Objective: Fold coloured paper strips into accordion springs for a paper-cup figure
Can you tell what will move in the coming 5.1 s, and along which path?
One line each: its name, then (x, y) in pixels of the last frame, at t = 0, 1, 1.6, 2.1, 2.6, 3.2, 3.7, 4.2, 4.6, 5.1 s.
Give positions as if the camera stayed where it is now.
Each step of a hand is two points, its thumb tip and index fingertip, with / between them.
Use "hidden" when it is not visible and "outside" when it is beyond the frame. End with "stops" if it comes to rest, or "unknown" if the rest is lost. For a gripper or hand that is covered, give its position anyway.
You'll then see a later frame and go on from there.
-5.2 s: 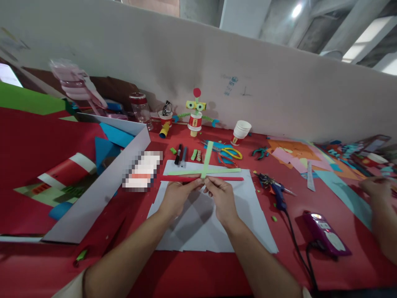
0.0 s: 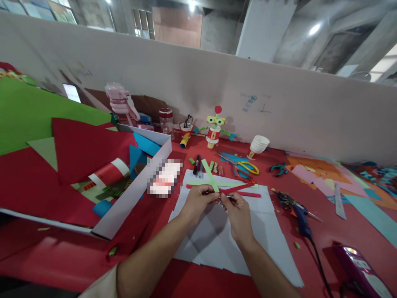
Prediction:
left hand: (223, 193)/(220, 195) (224, 193)/(220, 194) (219, 192)/(216, 193) (223, 192)/(220, 194) (222, 192)/(220, 195) (223, 195)/(222, 193) (223, 194)/(221, 191) (220, 190)/(219, 188) (222, 192)/(221, 187) (222, 191)/(218, 191)

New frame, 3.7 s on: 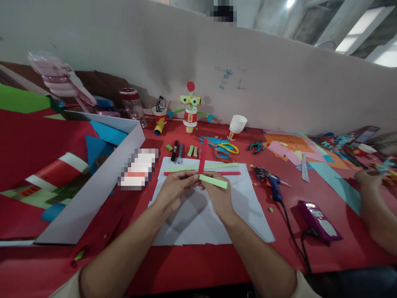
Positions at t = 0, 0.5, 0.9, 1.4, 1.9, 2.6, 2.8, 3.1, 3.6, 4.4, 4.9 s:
interfolded red and green paper strips: (200, 175) (199, 172) (200, 172) (196, 172) (194, 173) (197, 175) (197, 176) (198, 175) (199, 175) (192, 172) (196, 174)
left hand: (201, 176)/(199, 174) (198, 172)/(197, 171) (200, 174)/(199, 170) (199, 173)/(196, 174) (198, 171)/(197, 174) (197, 174)/(193, 173) (197, 174)/(192, 173) (200, 175)/(198, 173) (202, 176)/(200, 176) (196, 175)/(189, 174) (197, 175)/(192, 175)
right hand: (201, 178)/(199, 176) (200, 177)/(198, 173) (202, 175)/(200, 176) (200, 175)/(198, 179) (199, 176)/(198, 180) (200, 175)/(201, 180) (201, 175)/(202, 180) (202, 173)/(201, 175) (203, 172)/(204, 178) (192, 183)/(195, 174) (199, 179)/(196, 177)

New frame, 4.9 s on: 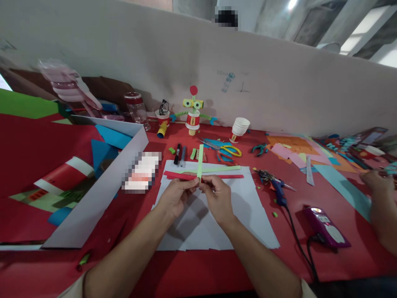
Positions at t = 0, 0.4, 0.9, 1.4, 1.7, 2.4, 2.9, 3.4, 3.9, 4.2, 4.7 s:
left hand: (201, 179)/(195, 179) (201, 177)/(197, 177) (202, 177)/(199, 175) (203, 178)/(202, 175) (203, 178)/(203, 178) (204, 181)/(199, 178) (204, 179)/(198, 175) (202, 178)/(198, 170) (205, 180)/(203, 181) (198, 177)/(192, 178) (202, 179)/(199, 180)

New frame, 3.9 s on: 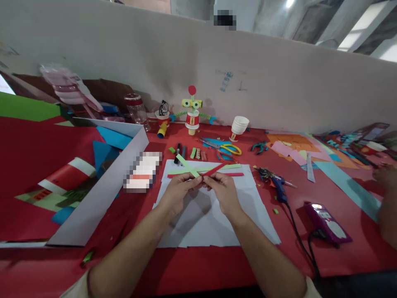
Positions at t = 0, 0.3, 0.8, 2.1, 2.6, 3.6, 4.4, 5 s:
left hand: (204, 178)/(202, 179) (198, 175)/(192, 177) (201, 177)/(198, 178) (203, 177)/(203, 177) (204, 178)/(203, 181) (201, 178)/(200, 178) stops
right hand: (205, 177)/(203, 179) (198, 182)/(201, 177) (201, 180)/(200, 183) (204, 178)/(204, 172) (206, 176)/(206, 175) (205, 176)/(203, 176) (202, 179)/(199, 177) (206, 176)/(205, 180)

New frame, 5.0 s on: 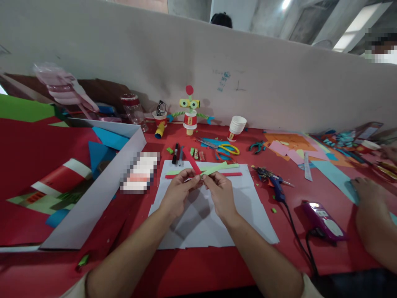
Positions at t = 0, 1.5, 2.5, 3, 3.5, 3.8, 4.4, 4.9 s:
left hand: (202, 176)/(200, 175) (197, 183)/(194, 182) (201, 176)/(200, 179) (203, 179)/(202, 181) (201, 179)/(204, 177) (202, 178)/(206, 184) (201, 180)/(205, 182) (201, 182)/(207, 182)
right hand: (204, 175)/(203, 180) (196, 187)/(196, 182) (204, 176)/(200, 175) (203, 178)/(201, 181) (204, 176)/(201, 179) stops

